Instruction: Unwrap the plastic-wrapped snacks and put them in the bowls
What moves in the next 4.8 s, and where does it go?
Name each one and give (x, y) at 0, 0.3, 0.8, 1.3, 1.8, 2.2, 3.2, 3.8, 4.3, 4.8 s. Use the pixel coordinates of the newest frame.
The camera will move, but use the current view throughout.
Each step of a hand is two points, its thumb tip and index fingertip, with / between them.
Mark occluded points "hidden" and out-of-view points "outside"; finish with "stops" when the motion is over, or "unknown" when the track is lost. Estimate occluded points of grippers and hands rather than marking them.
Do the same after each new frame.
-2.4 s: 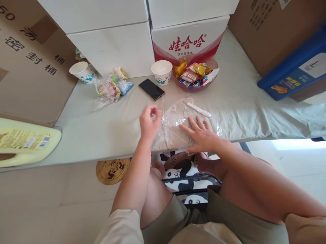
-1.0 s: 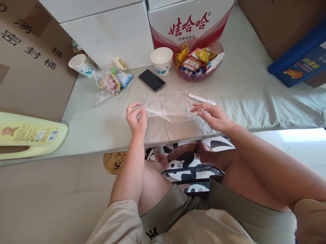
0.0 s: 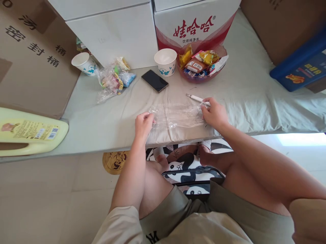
clear plastic wrap sheet: (177, 117) (176, 116) (179, 123) (188, 129) (185, 110) (181, 116) (185, 116) (187, 113) (186, 111) (191, 107)
left hand: (152, 114)/(152, 122) (148, 110)/(150, 119) (160, 113)/(158, 104) (181, 117)/(175, 108) (183, 111)/(183, 111) (179, 113)/(179, 113) (178, 111)/(171, 101) (179, 110)/(179, 107) (176, 110)/(171, 107) (193, 115)/(187, 104)
right hand: (203, 107)/(202, 102) (204, 108)/(205, 99) (204, 129)/(191, 111) (189, 129)/(186, 106) (191, 114)/(193, 109) (189, 115)/(185, 108) (194, 113)/(196, 95) (192, 109)/(191, 108) (195, 112)/(200, 99) (195, 112)/(195, 115)

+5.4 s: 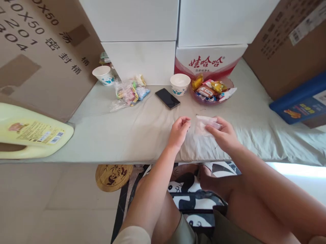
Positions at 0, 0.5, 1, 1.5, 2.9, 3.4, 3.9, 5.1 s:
clear plastic wrap sheet: (124, 99) (124, 99) (124, 99) (127, 103) (190, 121) (186, 121) (179, 117) (182, 124)
yellow and red snack packets: (130, 96) (130, 96) (130, 96) (131, 100) (188, 120) (186, 121) (178, 117) (189, 126)
white utility knife: (211, 122) (211, 122) (211, 122) (211, 122) (211, 122) (211, 122) (197, 119) (211, 121)
left hand: (191, 123)/(192, 122) (178, 116)/(180, 121) (175, 117)/(175, 124) (182, 123)/(181, 128) (193, 123)/(188, 120) (187, 130)/(186, 120) (181, 125)/(174, 113) (171, 121)/(168, 119)
right hand: (203, 126)/(208, 128) (174, 80)/(177, 80) (154, 75)/(153, 74) (135, 105)/(130, 99) (195, 138)/(187, 128) (198, 132)/(192, 129) (205, 124)/(201, 128) (201, 130)/(196, 126)

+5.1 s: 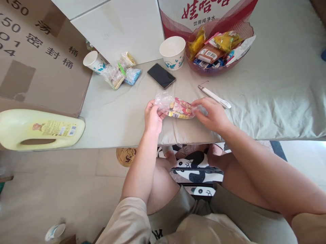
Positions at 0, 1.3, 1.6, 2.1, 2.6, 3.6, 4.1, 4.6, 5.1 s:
clear plastic wrap sheet: (173, 106) (178, 126) (178, 122) (178, 114) (176, 111) (187, 119) (182, 121) (185, 121) (185, 126)
yellow and red snack packets: (180, 108) (188, 116) (192, 116) (194, 109) (210, 41) stops
left hand: (161, 104)/(158, 103) (175, 113)/(172, 120) (167, 105)/(171, 109) (160, 100)/(160, 106) (154, 101)/(154, 105) (164, 112)/(166, 113) (165, 120)/(169, 109) (171, 124)/(172, 113) (161, 122)/(160, 121)
right hand: (195, 111)/(190, 107) (188, 129)/(183, 105) (187, 124)/(186, 104) (196, 109)/(194, 103) unknown

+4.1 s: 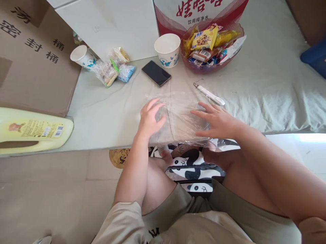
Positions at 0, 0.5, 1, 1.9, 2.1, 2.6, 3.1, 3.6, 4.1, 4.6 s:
clear plastic wrap sheet: (178, 119) (181, 118) (182, 123) (184, 120) (179, 119) (180, 131) (177, 111) (179, 121) (177, 114) (177, 122)
left hand: (161, 118)/(165, 106) (167, 122)/(168, 111) (157, 120)/(156, 118) (161, 124)/(156, 102) (155, 115)/(148, 96) (162, 121)/(169, 102) (181, 112)/(182, 104) (173, 112)/(176, 107) (167, 110)/(167, 107) (169, 107)/(167, 113)
right hand: (197, 129)/(191, 111) (196, 113)/(192, 114) (208, 106)/(205, 107) (205, 112)/(212, 86) (203, 122)/(201, 98) (184, 132)/(181, 121) (184, 116)/(186, 117) (184, 120)/(190, 118) (188, 115)/(191, 114) (184, 120)/(187, 102)

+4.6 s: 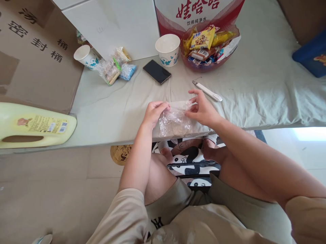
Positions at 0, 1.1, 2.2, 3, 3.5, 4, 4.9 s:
clear plastic wrap sheet: (176, 117) (177, 109) (182, 103) (180, 68) hidden hidden hidden
clear plastic wrap sheet: (110, 70) (110, 70) (110, 70) (110, 70) (110, 70) (110, 70) (111, 80)
left hand: (169, 102)/(167, 109) (164, 100)/(163, 103) (179, 102)/(177, 103) (167, 97)/(168, 100) (156, 95)/(156, 98) (158, 97)/(159, 100) (160, 99)/(159, 102)
right hand: (183, 114)/(186, 97) (193, 98)/(190, 107) (185, 105)/(191, 91) (180, 76)/(185, 74) unknown

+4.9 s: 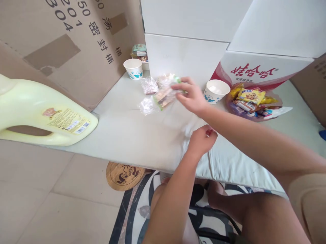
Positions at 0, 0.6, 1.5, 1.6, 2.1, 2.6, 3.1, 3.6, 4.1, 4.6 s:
white utility knife: (247, 137) (247, 137) (241, 136) (246, 130) (231, 138) (243, 136) stops
green-edged cracker packet: (167, 94) (238, 134) (216, 128) (216, 129) (194, 120) (228, 143) (212, 135) (229, 149) (224, 149) (235, 151)
clear plastic wrap sheet: (163, 97) (235, 132) (215, 129) (215, 129) (193, 119) (223, 140) (208, 134) (218, 144) (222, 143) (220, 147)
left hand: (214, 133)/(213, 136) (232, 132)/(228, 125) (232, 131)/(209, 117) (230, 132)/(210, 118) (202, 119)/(186, 113) (233, 136)/(219, 123) (205, 135)/(204, 128) (217, 155)/(217, 156) (209, 139)/(205, 138) (222, 129)/(215, 131)
right hand: (175, 94)/(171, 89) (257, 147)/(248, 136) (257, 142)/(249, 138) (258, 141)/(246, 142) (247, 144)/(235, 143) (243, 152)/(239, 134) (259, 147)/(257, 133) (262, 175)/(248, 173) (263, 159)/(250, 152) (235, 162)/(234, 139)

